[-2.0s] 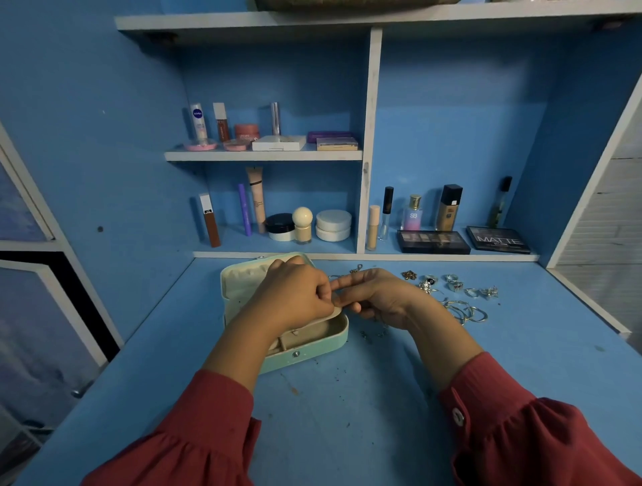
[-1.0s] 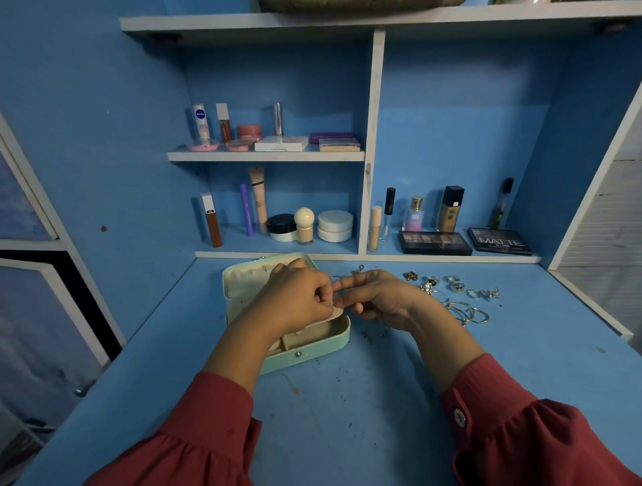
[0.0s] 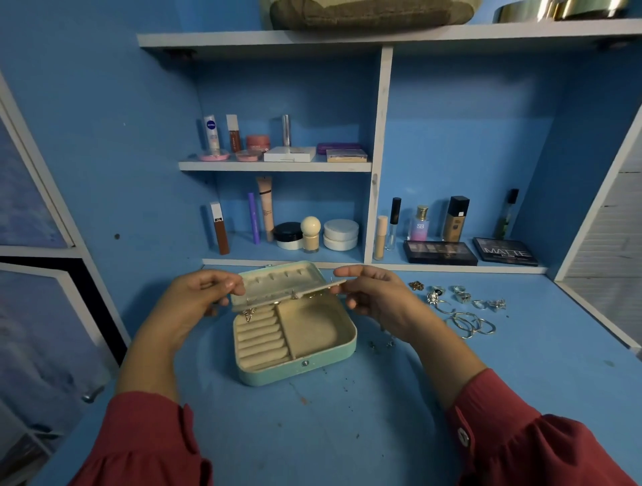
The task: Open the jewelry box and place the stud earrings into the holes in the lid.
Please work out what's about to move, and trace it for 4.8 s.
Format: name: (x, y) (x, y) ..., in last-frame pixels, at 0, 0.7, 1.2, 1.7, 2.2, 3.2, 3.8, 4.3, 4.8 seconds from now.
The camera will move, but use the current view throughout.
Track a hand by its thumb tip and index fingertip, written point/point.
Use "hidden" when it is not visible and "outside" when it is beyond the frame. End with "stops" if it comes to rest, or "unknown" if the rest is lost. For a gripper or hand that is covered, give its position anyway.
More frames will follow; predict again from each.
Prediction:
small silver stud earring: hidden hidden hidden hidden hidden hidden hidden (366, 321) (356, 307)
left hand: (231, 284)/(241, 281) (236, 296)/(242, 289) (240, 290)/(245, 281) stops
right hand: (343, 287)/(333, 275) (339, 304)/(341, 305) (351, 318)/(351, 319) (413, 343)/(413, 335) (406, 342)/(403, 335) (367, 333)/(354, 331) (371, 335)/(361, 327) (372, 317)/(360, 320) (367, 303)/(356, 308)

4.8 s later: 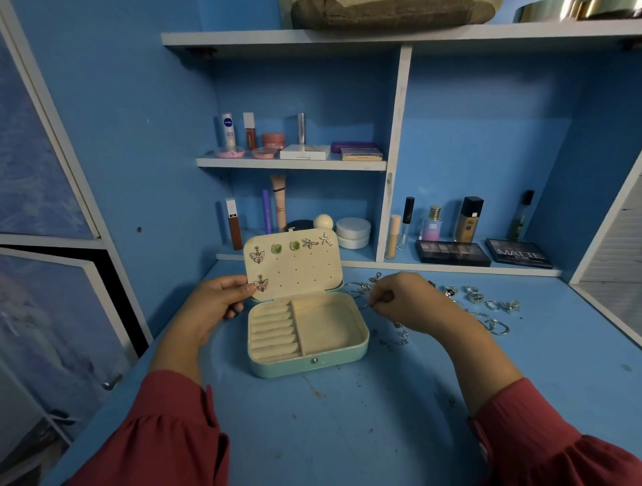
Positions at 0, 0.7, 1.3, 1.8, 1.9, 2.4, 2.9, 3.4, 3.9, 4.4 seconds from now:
mint green jewelry box with cream earring panel: (302, 307) (296, 309) (293, 309) (294, 310) (295, 311) (296, 314) (292, 318) (305, 315) stops
small silver stud earring: (369, 305) (279, 264) hidden hidden hidden hidden hidden hidden hidden hidden
left hand: (254, 287)/(259, 279) (256, 288)/(260, 279) (256, 287)/(262, 278) (250, 257)/(259, 256) (249, 253)/(266, 258) (247, 255)/(264, 256) (255, 279)/(256, 274) (273, 307)/(267, 295) stops
right hand: (380, 301)/(368, 306) (284, 263)/(296, 250) (289, 255)/(293, 233) (281, 252)/(294, 228) (284, 253)/(296, 230) (289, 260)/(298, 239) (306, 282)/(307, 268) (386, 316)/(387, 318) (394, 339)/(392, 337) (398, 310)/(395, 321)

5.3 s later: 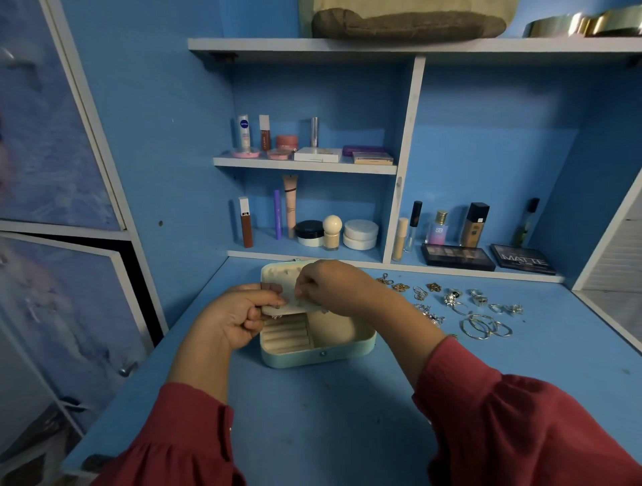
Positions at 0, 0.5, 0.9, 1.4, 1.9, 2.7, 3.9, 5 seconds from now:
left hand: (282, 304)/(281, 292) (282, 305)/(282, 293) (281, 305)/(281, 294) (282, 305)/(281, 294) (281, 305)/(278, 292) (281, 284)/(281, 286) (258, 254)/(273, 260) (259, 255)/(274, 260)
right hand: (303, 283)/(297, 293) (301, 280)/(295, 292) (295, 288)/(295, 292) (298, 286)/(300, 295) (293, 293)/(298, 292) (338, 260)/(341, 270) (403, 323)/(402, 322) (403, 312)/(400, 324)

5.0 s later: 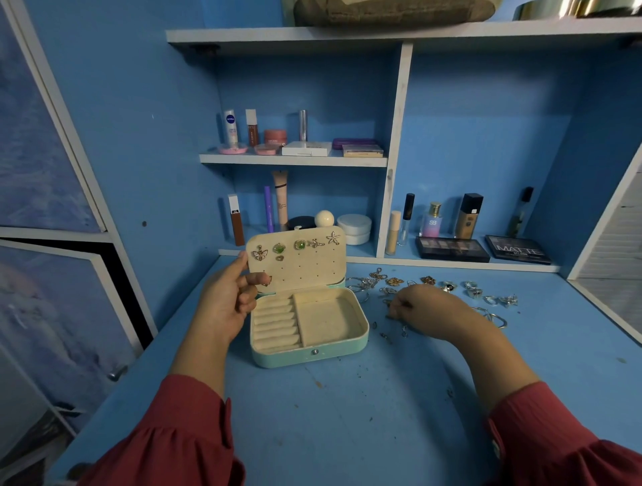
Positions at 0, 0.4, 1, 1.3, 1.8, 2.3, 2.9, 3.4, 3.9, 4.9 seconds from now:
small silver stud earring: (374, 326) (374, 326) (375, 324) (354, 291) (284, 271) (282, 271) (282, 267) (283, 269) hidden hidden
left hand: (248, 254)/(263, 258) (248, 254)/(264, 258) (249, 256)/(263, 260) (249, 259)/(256, 264) (249, 259)/(252, 257) (249, 258)/(252, 255) (250, 258)/(254, 256) (258, 271)/(270, 270) (252, 270)/(264, 265) (274, 295)/(267, 284)
right hand: (397, 307)/(394, 320) (401, 303)/(391, 319) (377, 319)/(369, 319) (361, 284)/(354, 287) (289, 266)/(289, 266) (284, 266)/(285, 266) (292, 259)/(296, 265) (290, 259)/(298, 262) (359, 259)/(361, 265) (387, 333)/(381, 329)

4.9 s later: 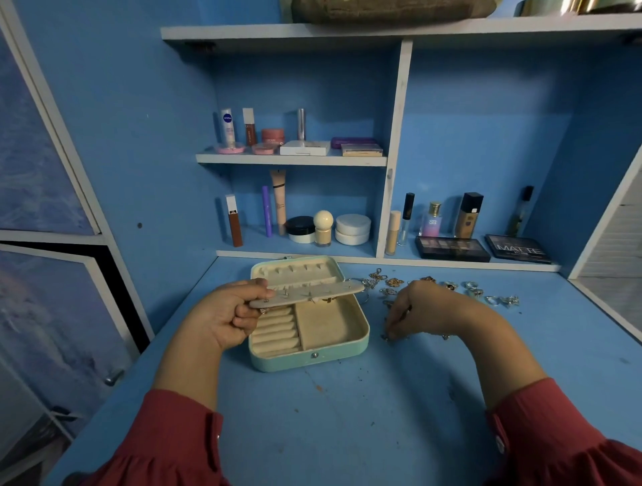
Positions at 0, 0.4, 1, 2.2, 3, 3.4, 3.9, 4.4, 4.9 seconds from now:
right hand: (388, 335)/(381, 331) (389, 327)/(386, 329) (372, 273)/(375, 285) (284, 281)/(290, 284) (287, 283)/(299, 286) (293, 271)/(287, 273) (286, 287)/(278, 277) (285, 288)/(278, 279) (283, 292)/(287, 281)

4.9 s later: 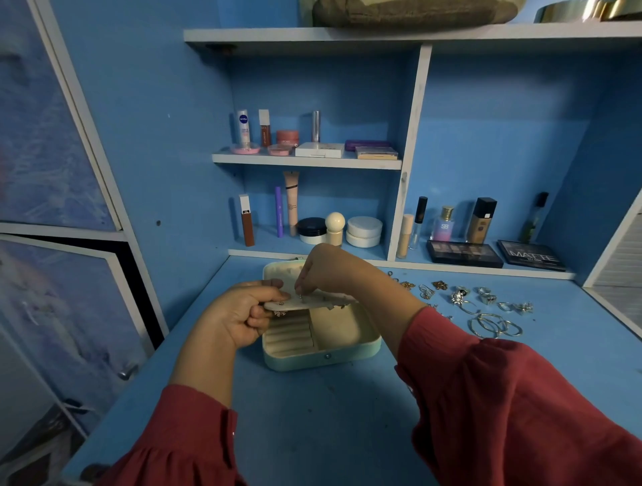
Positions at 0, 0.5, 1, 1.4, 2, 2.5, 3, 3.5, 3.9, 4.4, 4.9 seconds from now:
left hand: (286, 299)/(284, 286) (286, 297)/(284, 285) (286, 300)/(282, 287) (286, 298)/(288, 287) (284, 299)/(285, 288) (278, 267)/(290, 276) (256, 247)/(286, 263) (256, 245)/(280, 257) (262, 262)/(267, 259) (263, 262)/(262, 256) (263, 262)/(261, 255)
right hand: (296, 292)/(299, 282) (300, 284)/(303, 286) (296, 287)/(298, 288) (302, 283)/(298, 285) (297, 288)/(292, 288) (370, 260)/(361, 258) (402, 300)/(393, 300) (407, 299)/(401, 300) (417, 306)/(406, 307) (429, 304)/(422, 303) (416, 315)/(418, 318)

